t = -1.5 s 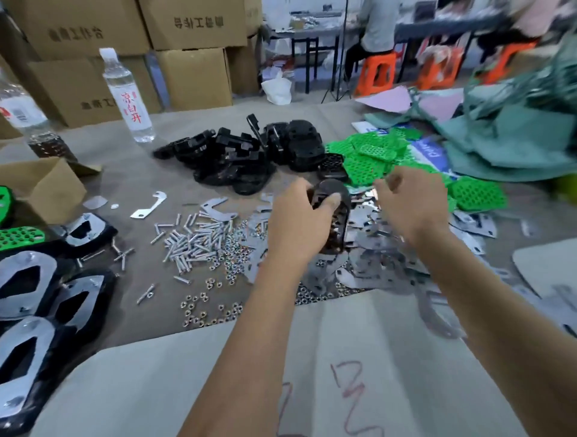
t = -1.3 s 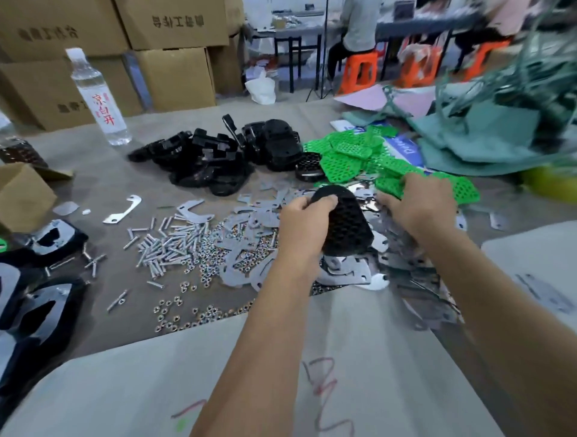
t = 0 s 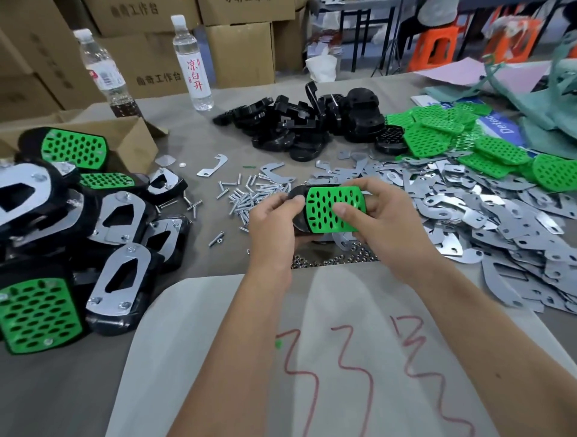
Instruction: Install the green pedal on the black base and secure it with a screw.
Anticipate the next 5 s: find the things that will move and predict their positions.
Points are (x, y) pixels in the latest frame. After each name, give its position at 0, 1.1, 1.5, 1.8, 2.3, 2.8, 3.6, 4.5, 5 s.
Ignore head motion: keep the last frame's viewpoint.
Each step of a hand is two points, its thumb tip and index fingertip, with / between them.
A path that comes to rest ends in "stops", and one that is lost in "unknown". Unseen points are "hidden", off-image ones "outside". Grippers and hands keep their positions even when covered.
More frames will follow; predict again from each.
black plastic pedal base: (323, 210) (320, 209) (324, 210) (324, 213) (325, 217) (325, 218) (318, 214) (327, 228) (328, 237)
green perforated pedal plate: (334, 209) (334, 208) (335, 210) (335, 213) (335, 216) (336, 217) (327, 212) (335, 225) (335, 233)
left hand: (301, 201)/(304, 198) (330, 208)/(313, 206) (325, 205)/(314, 203) (316, 195)/(317, 202) (321, 191)/(324, 204) (322, 190)/(321, 206) (305, 186)/(309, 206) (316, 205)/(327, 206) (332, 200)/(336, 215)
right hand: (333, 202)/(340, 191) (333, 202)/(354, 206) (336, 205)/(333, 196) (338, 209)/(330, 199) (338, 209)/(332, 201) (336, 212)/(325, 202) (344, 199)/(330, 201) (352, 205)/(333, 209) (344, 209)/(329, 205)

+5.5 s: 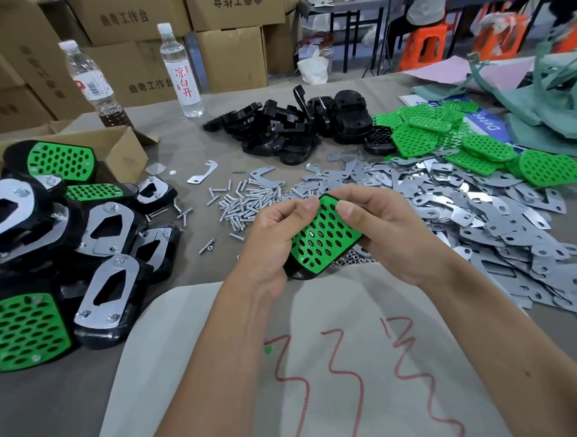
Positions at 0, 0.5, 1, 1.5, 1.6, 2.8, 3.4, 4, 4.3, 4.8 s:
black plastic pedal base: (318, 239) (322, 233) (319, 234) (320, 234) (319, 236) (327, 230) (325, 235) (325, 240) (327, 248) (326, 237)
green perforated pedal plate: (325, 235) (327, 227) (326, 229) (328, 229) (326, 230) (333, 225) (331, 231) (332, 235) (335, 243) (332, 233)
left hand: (318, 200)/(328, 209) (307, 206)/(316, 207) (322, 223)/(322, 222) (325, 224)/(324, 219) (328, 223)/(321, 218) (330, 199)/(330, 212) (326, 211)/(327, 225) (330, 216)/(328, 224) (329, 223)/(330, 226) (320, 205)/(322, 211)
right hand: (338, 206)/(317, 204) (340, 206)/(328, 202) (341, 204)/(321, 208) (348, 196)/(321, 208) (349, 194)/(320, 210) (345, 194)/(326, 203) (333, 200)/(325, 209) (337, 198)/(320, 222) (339, 204)/(325, 230) (339, 201)/(328, 221)

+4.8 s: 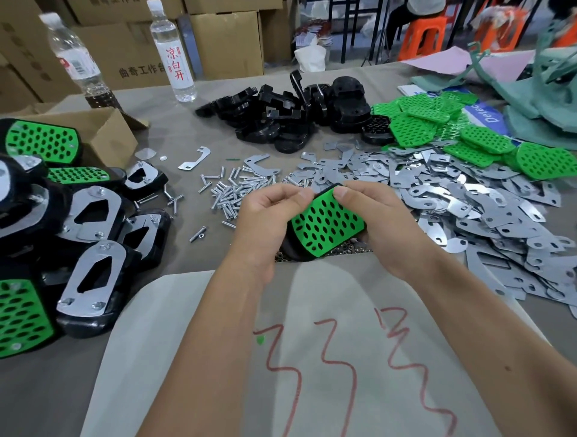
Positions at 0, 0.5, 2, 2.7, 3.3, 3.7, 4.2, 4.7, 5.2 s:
black plastic pedal base: (321, 225) (318, 216) (151, 175) (270, 217) (279, 218) (288, 220) (295, 200) (314, 207) (318, 215)
green perforated pedal plate: (327, 222) (325, 213) (164, 176) (271, 225) (280, 225) (290, 225) (299, 207) (317, 214) (320, 217)
silver screw: hidden hidden (248, 211) (294, 204) (298, 201) (298, 199) (311, 181) hidden hidden
left hand: (315, 192)/(317, 199) (330, 205)/(319, 194) (141, 167)/(142, 174) (266, 187)/(268, 206) (277, 178)/(275, 209) (280, 182)/(265, 212) (274, 168)/(283, 194) (234, 212)/(239, 187) (255, 213)/(246, 216)
right hand: (336, 188)/(323, 209) (332, 186)/(317, 195) (248, 214)/(248, 208) (301, 200)/(293, 197) (303, 195)/(302, 200) (302, 197)/(308, 205) (316, 169)/(306, 188) (323, 176)/(310, 182) (327, 178)/(333, 168)

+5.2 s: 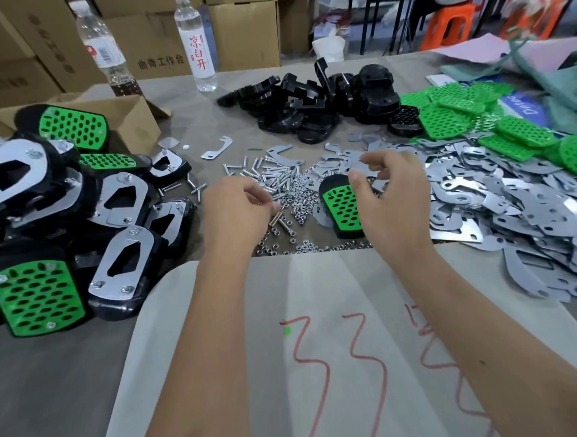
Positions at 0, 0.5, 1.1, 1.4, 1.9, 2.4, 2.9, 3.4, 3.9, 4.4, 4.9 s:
black plastic pedal base: (344, 206) (348, 206) (348, 206) (348, 206) (348, 206) (350, 192) (348, 177) (327, 175) (317, 179) (303, 179) (324, 184)
green perforated pedal plate: (347, 208) (350, 208) (350, 208) (350, 208) (350, 208) (351, 195) (353, 181) (335, 177) (327, 181) hidden hidden
silver screw: hidden hidden (355, 185) (355, 185) (355, 185) (348, 169) (346, 152) hidden hidden hidden (305, 153)
silver screw: (275, 219) (333, 181) (365, 214) (362, 219) (362, 220) (366, 209) (369, 197) hidden hidden hidden hidden
silver screw: hidden (325, 196) (317, 171) (321, 180) hidden hidden hidden hidden hidden hidden (317, 160)
left hand: (279, 204)/(270, 206) (322, 190)/(321, 184) (302, 171)/(307, 184) (316, 175)/(321, 185) (325, 174)/(329, 186) (315, 177)/(322, 187) (321, 172)/(313, 177) (306, 160)/(302, 165) (301, 155)/(302, 167) (301, 182)/(281, 164) (328, 185)/(317, 162)
right hand: (356, 169)/(362, 157) (343, 174)/(341, 180) (363, 202)/(364, 212) (358, 206)/(362, 218) (362, 167)/(382, 185) (327, 214)/(355, 158) (333, 206)/(358, 148) (345, 185)/(342, 167) (345, 187)/(341, 159) (335, 198)/(326, 163) (411, 152)/(406, 154)

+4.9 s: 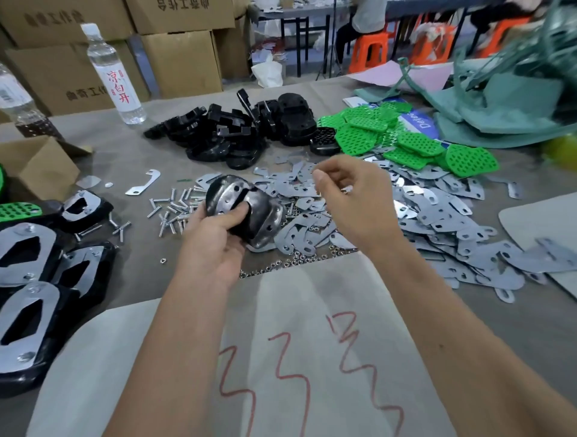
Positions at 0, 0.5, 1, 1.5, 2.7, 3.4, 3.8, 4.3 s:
black plastic pedal base: (245, 211) (299, 215) (278, 223) (276, 227) (247, 202) (257, 209) (260, 202) (253, 201)
silver screw: (224, 183) (238, 197) (253, 211) (257, 212) (222, 202) (234, 206) (238, 204) (231, 196)
silver screw: (237, 188) (258, 193) (280, 199) (282, 203) hidden hidden hidden hidden
flat metal bracket plate: hidden hidden hidden hidden (334, 260) (317, 266) (324, 260) (333, 253)
left hand: (251, 210)/(238, 190) (305, 210)/(309, 195) (291, 218)/(279, 196) (269, 231)/(275, 209) (247, 208)/(241, 202) (257, 207)/(253, 202) (268, 213)/(257, 198) (261, 214)/(249, 190)
right hand: (318, 173)/(314, 175) (396, 231)/(405, 216) (353, 215)/(374, 202) (334, 231)/(336, 219) (276, 182)/(278, 225) (275, 201)/(283, 188) (279, 192)/(302, 187) (310, 165)/(296, 194)

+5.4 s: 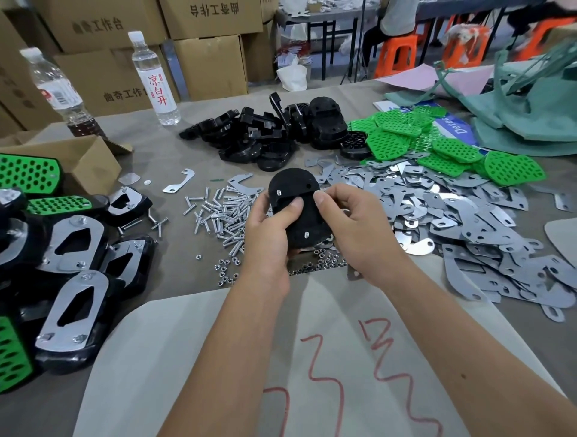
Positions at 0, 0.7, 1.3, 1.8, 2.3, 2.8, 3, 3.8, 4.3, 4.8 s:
black plastic pedal base: (299, 208) (297, 210) (293, 216) (295, 216) (268, 210) (284, 203) (283, 208) (270, 214) stops
silver screw: (279, 193) (275, 200) (274, 205) (277, 205) (242, 206) (261, 198) (260, 207) (250, 208) (252, 205) (249, 204)
silver screw: (307, 234) (305, 240) (306, 246) (306, 246) (279, 232) (307, 220) (306, 220) (293, 228) (291, 231) (288, 229)
silver screw: hidden hidden (303, 197) (305, 195) (263, 185) (282, 178) (275, 184) (269, 189) stops
flat metal bracket plate: (355, 271) (352, 273) (343, 282) (354, 281) (359, 280) (357, 280) (355, 280) (352, 206) (323, 211) (373, 210)
left hand: (304, 202)/(296, 184) (305, 208)/(297, 192) (305, 214)/(298, 200) (309, 209)/(301, 198) (276, 196)/(271, 194) (298, 208)/(286, 190) (299, 216)/(285, 191) (286, 220)/(266, 199) stops
right hand: (319, 191)/(316, 213) (313, 195)/(313, 213) (312, 201)/(311, 218) (313, 203)/(326, 225) (312, 197)/(311, 225) (307, 207)/(318, 237) (303, 201)/(325, 236) (342, 211)/(332, 199) (338, 199)/(337, 188) (368, 208)/(354, 203)

